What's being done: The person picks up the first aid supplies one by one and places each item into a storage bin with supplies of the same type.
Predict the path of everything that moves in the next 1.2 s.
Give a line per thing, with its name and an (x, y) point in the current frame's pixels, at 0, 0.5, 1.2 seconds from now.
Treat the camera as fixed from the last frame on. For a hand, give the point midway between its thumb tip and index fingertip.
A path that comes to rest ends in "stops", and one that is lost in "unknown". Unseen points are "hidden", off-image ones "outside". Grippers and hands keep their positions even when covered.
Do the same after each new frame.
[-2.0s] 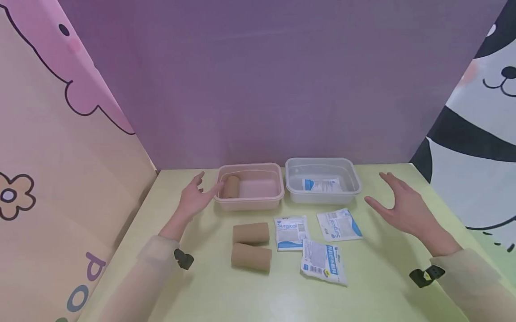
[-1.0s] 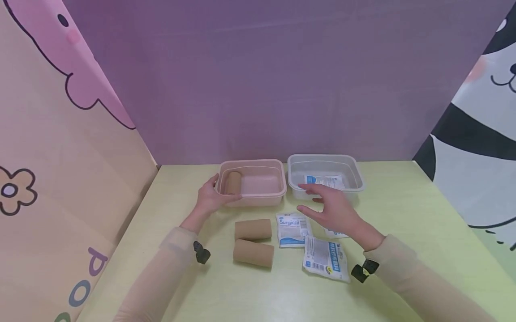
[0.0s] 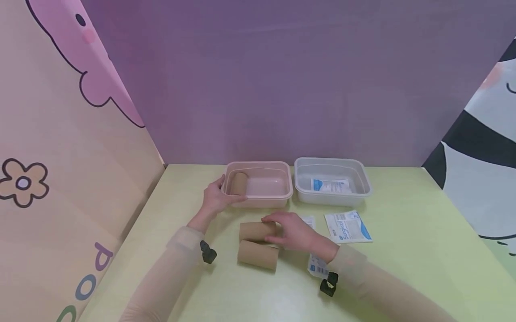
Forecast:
tan bandage roll: (258, 231) (258, 229) (271, 184)
right hand: (274, 226) (273, 223) (287, 185)

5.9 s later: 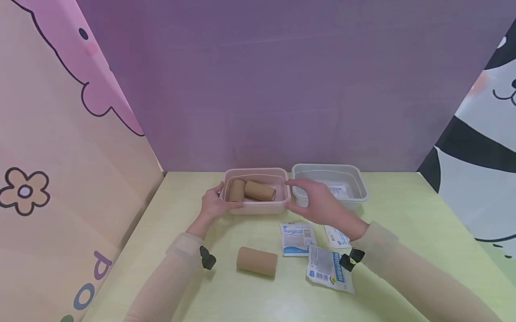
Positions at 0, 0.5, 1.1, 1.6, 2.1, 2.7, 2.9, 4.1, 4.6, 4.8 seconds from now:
tan bandage roll: (257, 261) (257, 261) (257, 261) (257, 261) (257, 260) (258, 252) (262, 235) (265, 186) (261, 188) (261, 190)
right hand: (293, 193) (283, 210) (274, 229) (266, 243) (262, 250) (262, 246) (268, 231) (274, 183) (271, 185) (270, 188)

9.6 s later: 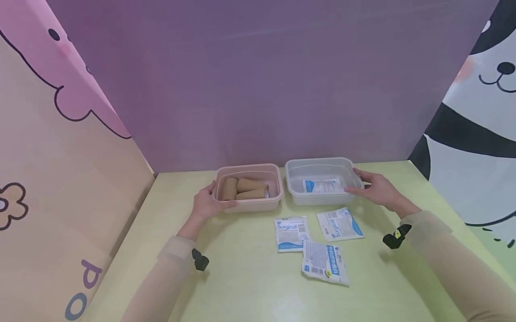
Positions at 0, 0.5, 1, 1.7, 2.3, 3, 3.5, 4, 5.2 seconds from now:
white and blue surgical dressing packet: (292, 233) (292, 233) (292, 233) (292, 233) (292, 233) (293, 234) (293, 233) (294, 219) (305, 172)
left hand: (237, 189) (251, 186) (282, 186) (304, 207) (306, 223) (303, 234) (300, 232) (300, 219) (314, 177)

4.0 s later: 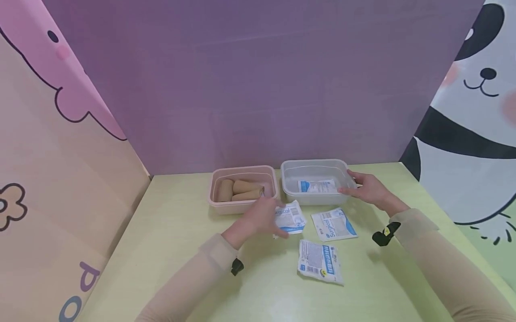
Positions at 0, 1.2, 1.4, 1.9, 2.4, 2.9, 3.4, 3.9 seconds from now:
white and blue surgical dressing packet: (289, 218) (300, 172) (300, 171) (302, 173) (307, 177) (305, 185) stops
left hand: (295, 218) (308, 177) (309, 177) (312, 177) (316, 172) (325, 179) (327, 225) (330, 242)

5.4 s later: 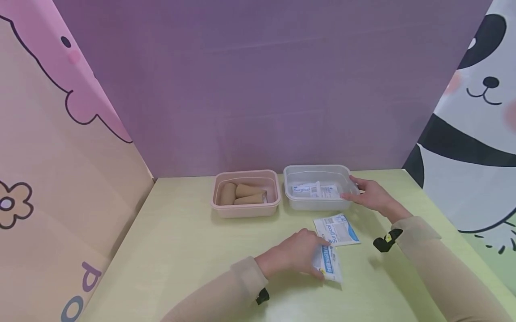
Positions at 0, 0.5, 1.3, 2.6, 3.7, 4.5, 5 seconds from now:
white packet with bold blue label: (322, 261) (310, 236) (294, 197) (307, 175) (308, 186) stops
left hand: (334, 258) (320, 235) (304, 194) (316, 174) (320, 172) (350, 195) (354, 217)

